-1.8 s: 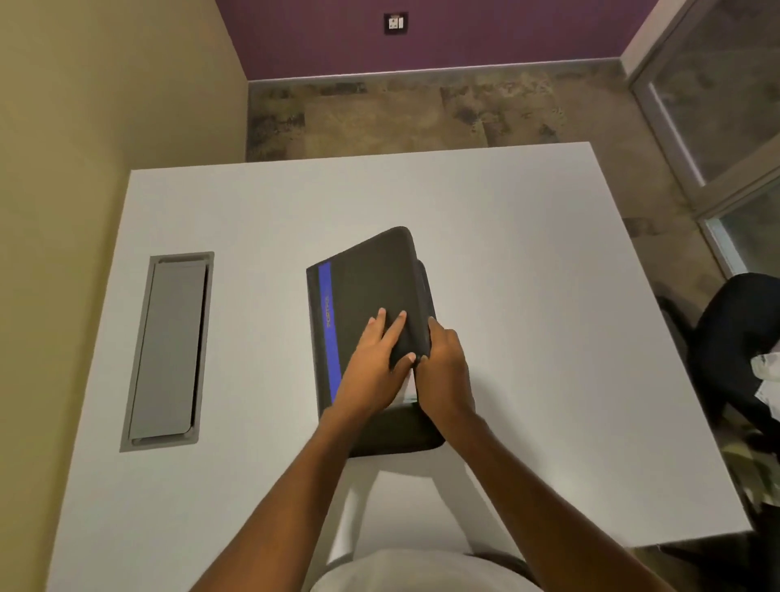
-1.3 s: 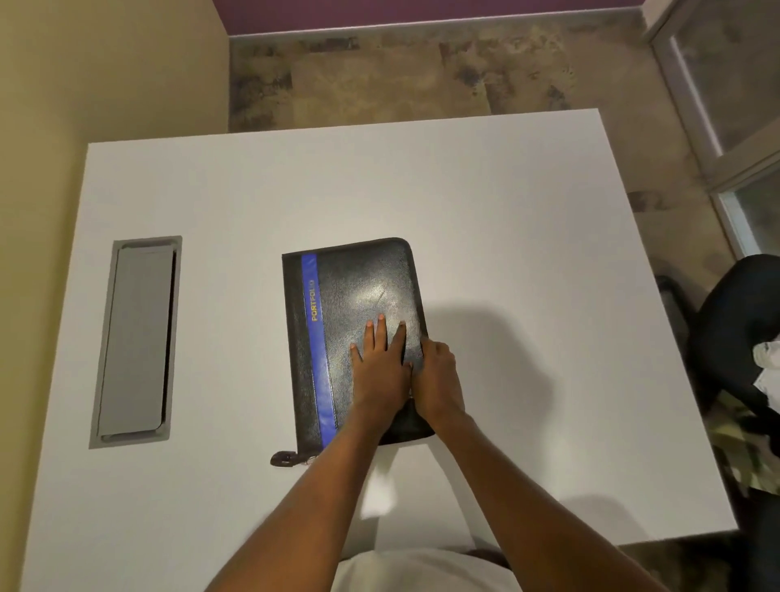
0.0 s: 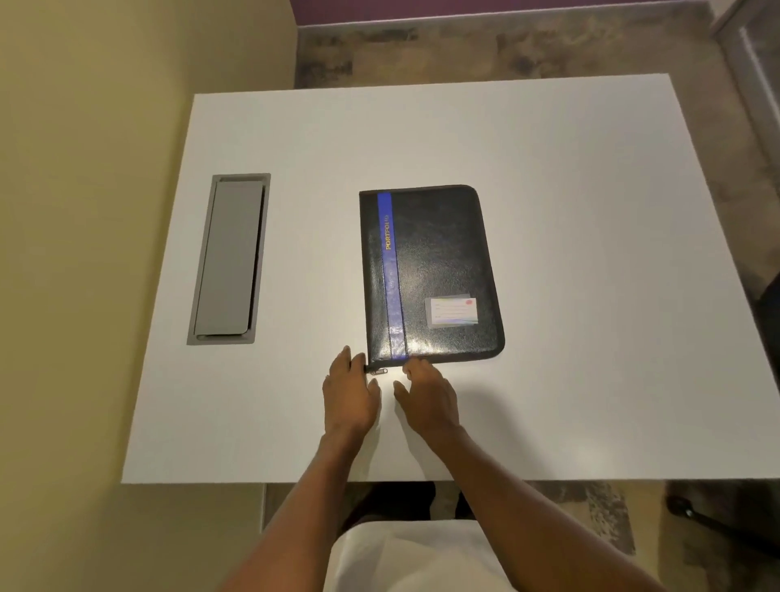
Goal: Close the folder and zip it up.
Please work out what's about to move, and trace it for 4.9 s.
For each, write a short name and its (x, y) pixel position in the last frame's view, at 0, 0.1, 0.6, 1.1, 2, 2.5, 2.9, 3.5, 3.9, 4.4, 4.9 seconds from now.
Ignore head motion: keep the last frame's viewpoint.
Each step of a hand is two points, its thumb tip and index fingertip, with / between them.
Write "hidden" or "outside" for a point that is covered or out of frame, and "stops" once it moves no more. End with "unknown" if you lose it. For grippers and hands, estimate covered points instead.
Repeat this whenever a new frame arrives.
left hand: (371, 383)/(363, 364) (369, 385)/(363, 367) (363, 373)/(369, 377) (354, 368)/(362, 380) (456, 376)/(475, 316) (472, 360)/(516, 319) (482, 357)/(520, 313) (497, 348)/(512, 321) (507, 334)/(514, 318) (508, 333)/(510, 321) (502, 342)/(509, 323)
right hand: (398, 381)/(405, 370) (391, 384)/(397, 370) (381, 378)/(382, 382) (414, 370)/(417, 376) (484, 362)/(480, 364) (492, 361)/(492, 364) (489, 361)/(487, 364) (472, 371)/(472, 373) (464, 369)/(469, 373) (529, 331)/(531, 330) (510, 275)/(516, 275)

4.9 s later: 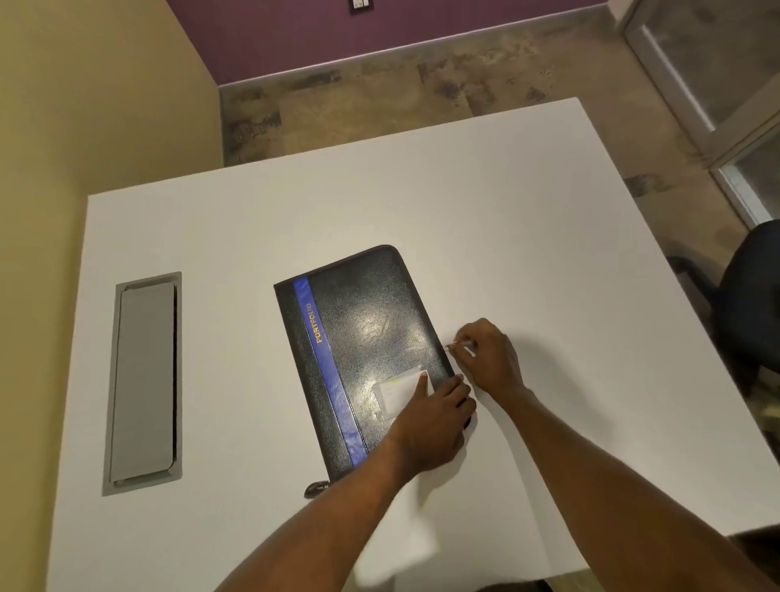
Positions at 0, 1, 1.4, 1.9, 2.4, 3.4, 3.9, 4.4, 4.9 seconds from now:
black zip portfolio folder with blue stripe: (372, 356) (370, 350) (370, 349) (371, 351) (368, 347) (372, 342) stops
left hand: (456, 430)/(461, 403) (388, 263)/(371, 238) (377, 260)/(368, 254) (380, 257)/(376, 256) (375, 260)/(373, 257) (297, 285)/(280, 274) (313, 269)/(309, 266) (318, 269)/(310, 264) (313, 275)/(279, 260)
right hand: (453, 347)/(459, 347) (434, 306)/(439, 306) (434, 294)/(438, 295) (413, 245)/(413, 245) (377, 243)/(376, 242) (354, 244)/(353, 241) (365, 237)/(365, 235) (331, 248)/(328, 245) (296, 260)/(292, 261)

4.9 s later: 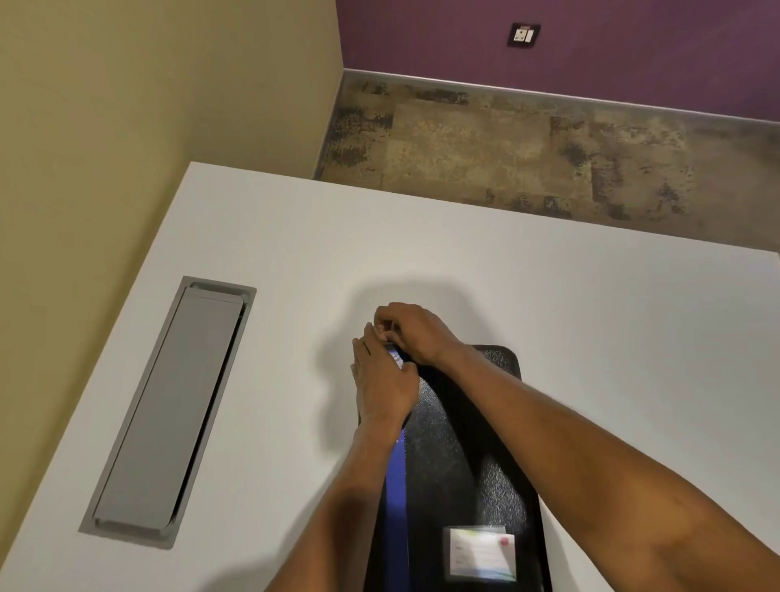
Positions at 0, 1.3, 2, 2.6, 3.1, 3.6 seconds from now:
black zip portfolio folder with blue stripe: (452, 476) (449, 503) (418, 454) (364, 361) stops
left hand: (405, 363)/(371, 326) (378, 536)/(368, 539) (351, 474)/(329, 438) (308, 377)/(290, 349) stops
right hand: (391, 335)/(387, 335) (510, 561)/(534, 528) (473, 503)/(509, 479) (413, 407)/(441, 390) (410, 401)/(437, 388) (412, 407)/(437, 390)

